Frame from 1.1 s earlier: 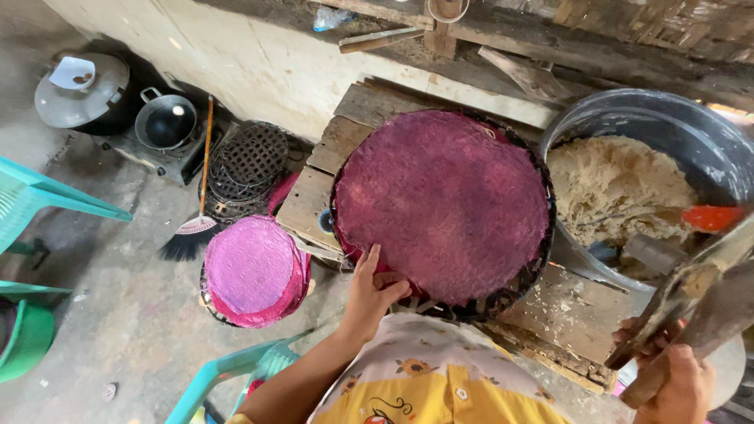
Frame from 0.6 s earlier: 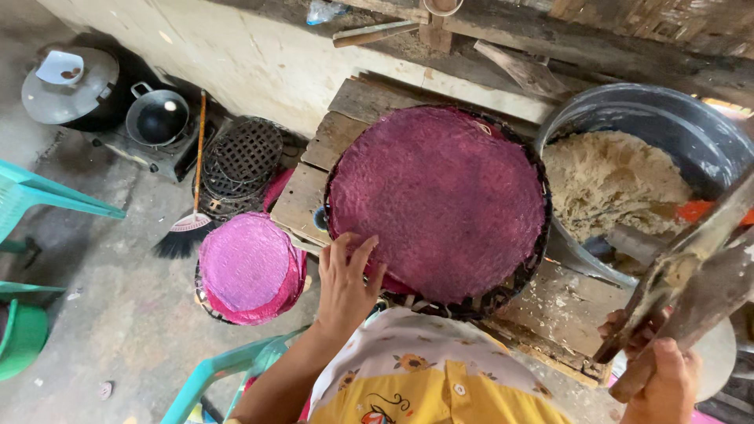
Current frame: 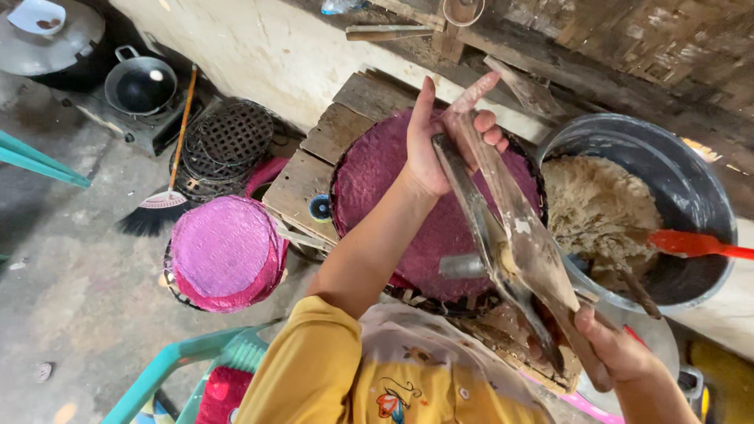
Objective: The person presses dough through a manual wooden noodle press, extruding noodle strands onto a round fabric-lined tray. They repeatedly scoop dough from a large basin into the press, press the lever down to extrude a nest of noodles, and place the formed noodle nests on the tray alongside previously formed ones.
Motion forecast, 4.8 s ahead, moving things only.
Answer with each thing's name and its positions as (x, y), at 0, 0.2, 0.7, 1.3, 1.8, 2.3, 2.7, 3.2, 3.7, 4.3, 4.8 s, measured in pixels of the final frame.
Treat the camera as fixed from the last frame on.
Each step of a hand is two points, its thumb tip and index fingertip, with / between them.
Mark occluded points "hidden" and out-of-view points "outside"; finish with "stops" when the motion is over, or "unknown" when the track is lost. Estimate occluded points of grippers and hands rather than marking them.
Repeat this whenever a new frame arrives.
wooden noodle press with metal barrel: (492, 257) (502, 252) (507, 244) (480, 254) (495, 261) (484, 240) (436, 234) (450, 236) (429, 248) (455, 241) (540, 222)
wooden press lever with plunger: (530, 241) (528, 238) (525, 238) (510, 255) (523, 262) (512, 234) (455, 225) (464, 229) (444, 242) (468, 236) (564, 211)
left hand: (419, 76)/(493, 67) (423, 92)/(477, 81) (418, 98)/(463, 83) (397, 102)/(444, 85) (437, 128)/(481, 122) (408, 79)/(458, 66) (345, 96)/(389, 83) (321, 93)/(376, 84) (315, 104)/(362, 111) (371, 111)/(408, 113) (459, 218)/(503, 141)
right hand: (586, 320)/(543, 316) (571, 286)/(544, 305) (574, 290)/(561, 307) (549, 309)/(542, 316) (547, 312)/(539, 315) (563, 286)/(536, 309) (511, 257)/(507, 293) (536, 268)/(535, 291) (508, 283)/(506, 302) (520, 285)/(519, 302) (592, 306)/(551, 298)

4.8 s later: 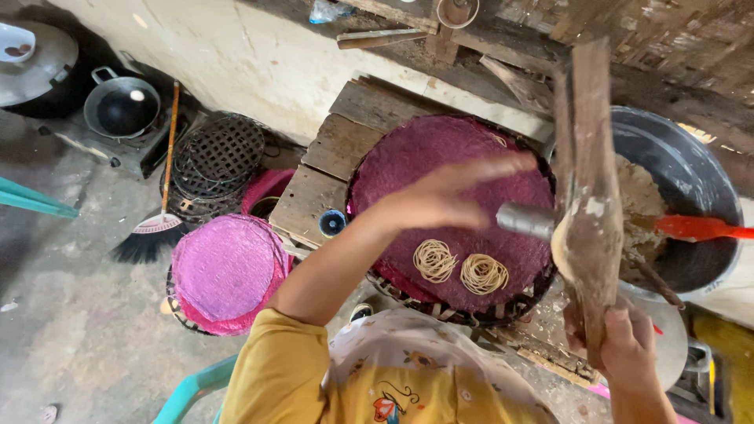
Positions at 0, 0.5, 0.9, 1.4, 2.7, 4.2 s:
wooden noodle press with metal barrel: (558, 224) (656, 253) (635, 323) (657, 243) (547, 259) (629, 217)
wooden press lever with plunger: (593, 218) (736, 224) (686, 365) outside (608, 278) hidden
dough scraper with wooden handle: (652, 277) (652, 277) (652, 277) (652, 277) (589, 238) outside
left hand: (492, 235)/(529, 153) (620, 235)/(629, 225) (575, 292)/(594, 287) (680, 261)/(730, 232) (574, 282)/(573, 240) (620, 218)/(619, 197)
right hand: (622, 306)/(576, 299) (711, 226)/(739, 216) (717, 363)/(730, 350) outside (597, 223)/(600, 227) (745, 229)/outside

